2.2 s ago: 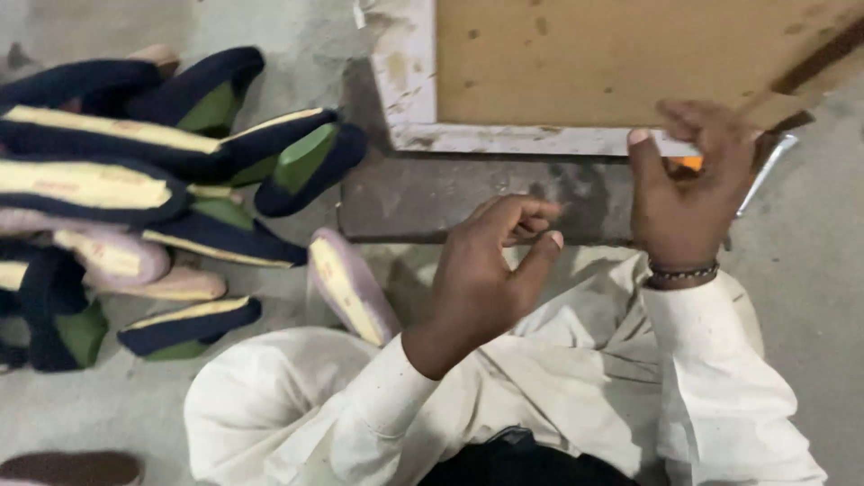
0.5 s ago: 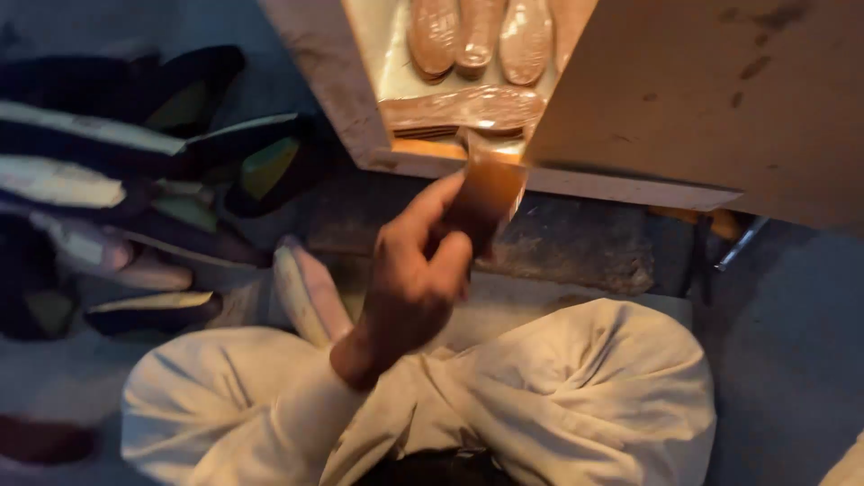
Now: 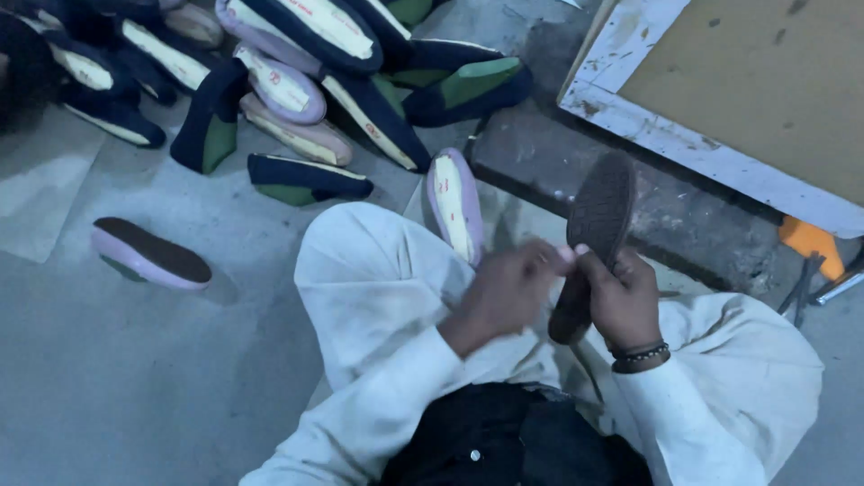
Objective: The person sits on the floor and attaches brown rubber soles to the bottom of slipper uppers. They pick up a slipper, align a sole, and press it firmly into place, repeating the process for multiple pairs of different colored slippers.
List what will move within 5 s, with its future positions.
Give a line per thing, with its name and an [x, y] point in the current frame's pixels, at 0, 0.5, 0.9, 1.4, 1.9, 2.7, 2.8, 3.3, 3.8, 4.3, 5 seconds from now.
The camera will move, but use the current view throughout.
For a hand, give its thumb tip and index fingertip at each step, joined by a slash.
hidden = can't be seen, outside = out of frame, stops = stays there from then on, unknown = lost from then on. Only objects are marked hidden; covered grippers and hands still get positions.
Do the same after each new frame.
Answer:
brown rubber sole: [594, 243] [621, 307] [773, 392] [734, 457] [736, 450] [752, 460] [745, 457] [842, 475] outside [761, 459] [750, 447]
pink slipper: [455, 205] [473, 205] [627, 350] [765, 367] [781, 385] [739, 380] [733, 378] [775, 388] [748, 435] [736, 423] [727, 416]
left hand: [554, 263]/[565, 264] [497, 200]/[445, 191] [645, 296]/[626, 274] [792, 372]/[819, 349] [801, 367]/[822, 359] [798, 383]/[818, 371] [800, 407]/[813, 368] [728, 382]/[701, 341] outside/[733, 417] outside/[724, 412] outside/[714, 407]
right hand: [583, 247]/[576, 252] [633, 291]/[618, 277] [803, 372]/[804, 323] [767, 454]/[800, 421] [773, 451]/[813, 421] [767, 450]/[801, 421] [763, 450]/[798, 419] outside outside [824, 448]/outside [806, 432]/[838, 410]

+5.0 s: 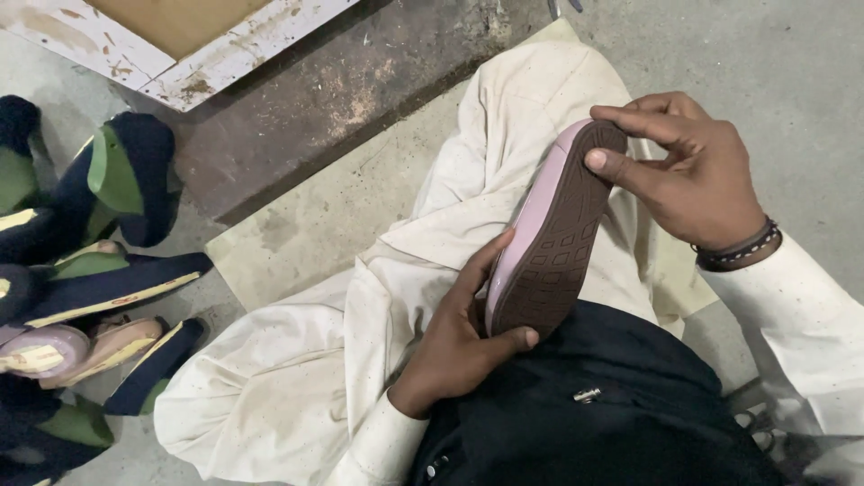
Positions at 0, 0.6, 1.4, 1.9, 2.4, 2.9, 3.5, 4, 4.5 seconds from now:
brown rubber sole: [560, 232] [547, 292] [504, 256] [524, 212] [520, 215] [516, 213] [499, 217] [469, 272] [464, 271]
pink slipper: [537, 216] [538, 216] [529, 245] [555, 203] [546, 205] [537, 202] [507, 216] [482, 249] [474, 243]
left hand: [537, 334]/[509, 235] [565, 272]/[523, 151] [499, 251]/[498, 210] [559, 240]/[541, 205] [595, 252]/[526, 220] [571, 252]/[511, 211] [566, 286]/[502, 194] [457, 272]/[417, 194] [484, 278]/[436, 208]
right hand: [593, 162]/[599, 113] [582, 242]/[601, 226] [534, 203]/[518, 133] [558, 332]/[584, 220] [567, 280]/[573, 243] [531, 217]/[550, 167] [511, 131]/[519, 73] [556, 313]/[550, 268] [505, 278]/[515, 263]

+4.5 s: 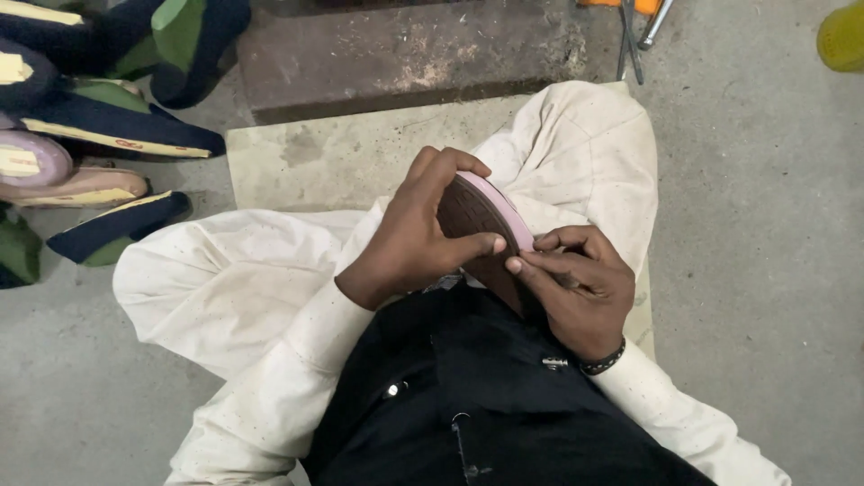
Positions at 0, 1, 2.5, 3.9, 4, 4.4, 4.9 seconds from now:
brown rubber sole: [483, 236] [514, 270] [623, 261] [392, 285] [343, 297] outside outside
pink slipper: [502, 216] [528, 230] [573, 233] [436, 240] [398, 247] [129, 346] outside
left hand: [500, 246]/[487, 171] [487, 182]/[494, 198] [610, 198]/[602, 196] [449, 222]/[432, 181] [408, 234]/[395, 205] [147, 322]/[152, 341] [4, 431]/[40, 431]
right hand: [511, 259]/[526, 248] [574, 188]/[546, 162] [636, 176]/[600, 148] [452, 268]/[455, 167] [419, 285]/[411, 186] [186, 331]/[134, 292] [89, 385]/[34, 386]

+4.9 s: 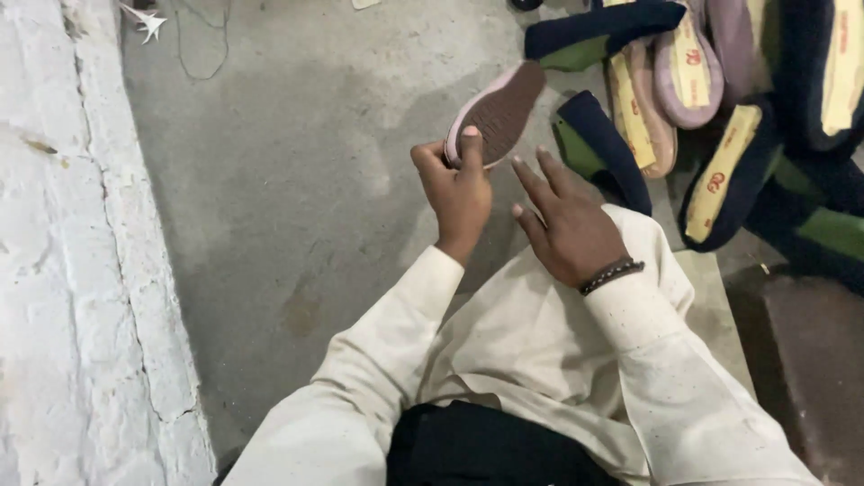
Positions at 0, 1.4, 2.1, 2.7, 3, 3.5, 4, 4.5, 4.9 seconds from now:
brown rubber sole: [498, 116] [587, 109] [587, 109] [587, 109] [587, 109] [587, 109] hidden hidden hidden
pink slipper: [489, 119] [581, 112] [581, 112] [581, 112] [581, 112] [581, 112] hidden hidden hidden
navy slipper on green last: [603, 151] [620, 158] outside outside outside [861, 483] outside outside outside
navy slipper on green last: [725, 173] [725, 173] [725, 173] [725, 173] [725, 173] [727, 171] [809, 348] [847, 425] outside
navy slipper on green last: [830, 68] [830, 68] [830, 68] [830, 68] [830, 68] [830, 68] [830, 68] [830, 68] [818, 199]
left hand: [466, 136]/[450, 152] [638, 198]/[648, 193] outside outside/[820, 311] outside/[841, 355] [727, 225]/[741, 246] outside/[852, 303] outside/[862, 371] [718, 212]/[775, 144]
right hand: [515, 208]/[512, 159] [754, 290]/[757, 273] [797, 377]/[847, 307] [786, 402]/[851, 365] [780, 379]/[826, 392] [772, 450]/[780, 475] outside [773, 408]/outside [827, 465]/outside

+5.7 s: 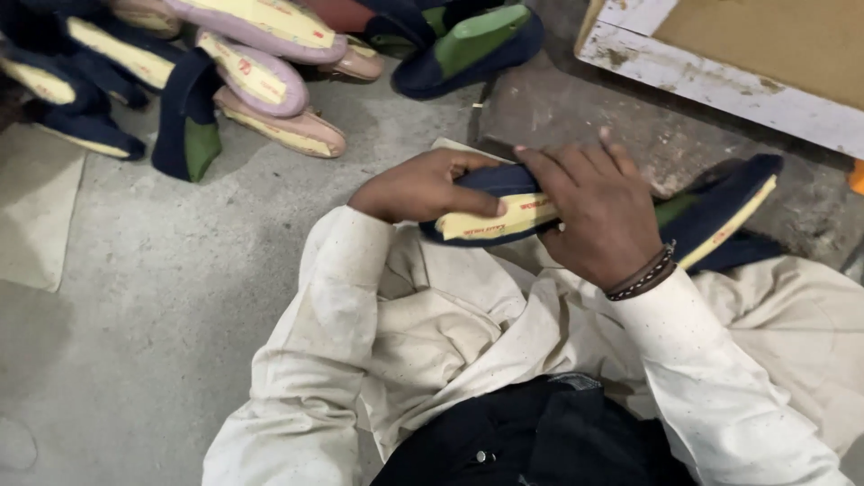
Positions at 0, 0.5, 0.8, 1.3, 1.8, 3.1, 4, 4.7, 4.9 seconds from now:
navy slipper on green last: [502, 209] [542, 177] stops
navy slipper on green last: [468, 51] [483, 38] [489, 67] [531, 155] [474, 189] [458, 178] stops
navy slipper on red last: [367, 19] [367, 19] [367, 19] [367, 19] [376, 27] [500, 130] [609, 202] [617, 181] [617, 181]
navy slipper on green last: [452, 11] [452, 11] [452, 11] [452, 11] [452, 11] [452, 11] [460, 27] [565, 139] [583, 168]
left hand: [503, 210]/[514, 190] [495, 63]/outside [484, 92]/[484, 64] [495, 182]/[494, 161] [400, 63]/[415, 3] [427, 69]/[443, 47] [445, 68]/outside [563, 130]/[539, 132] [589, 165]/[549, 162]
right hand: [550, 215]/[521, 148] [501, 213]/[601, 150] [525, 175]/[625, 134] [499, 184]/[536, 138] [457, 230]/[510, 162] [491, 197]/[555, 106] [586, 222]/[683, 172] [573, 163]/[588, 108] [557, 216]/[593, 152]

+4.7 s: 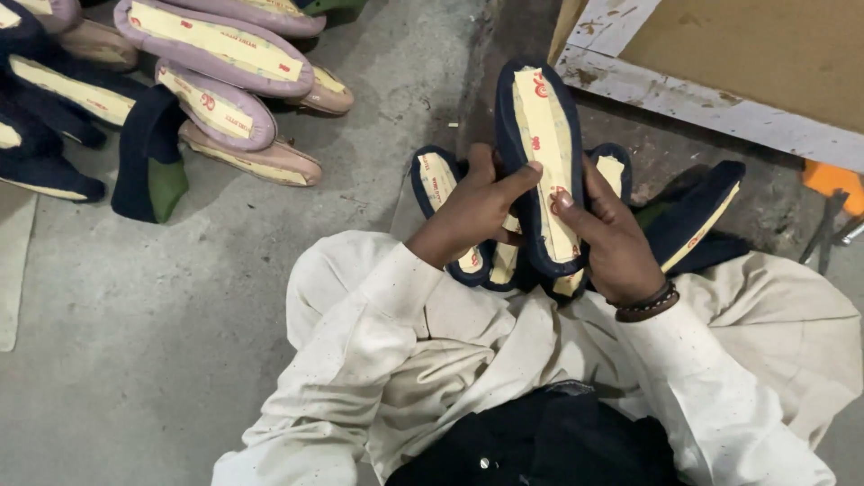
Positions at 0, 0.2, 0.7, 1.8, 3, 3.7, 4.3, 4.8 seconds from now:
navy slipper on green last: [543, 162] [563, 186] [644, 232] [641, 222] stops
navy slipper on green last: [331, 7] [331, 7] [331, 7] outside [466, 141] [443, 188] [452, 234] [452, 234]
navy slipper on last: hidden hidden hidden hidden hidden hidden outside [406, 85]
left hand: [543, 158]/[517, 156] [569, 189]/[528, 183] [609, 290]/[600, 238] outside [462, 213]/[445, 161] [421, 166]/[421, 178] outside [431, 159]/[364, 110]
right hand: [554, 189]/[563, 132] [541, 239]/[570, 173] [612, 259]/[685, 230] [402, 129]/[411, 82] [472, 202]/[516, 135] [417, 224]/[416, 167] [345, 131]/[346, 94] [415, 132]/[423, 90]

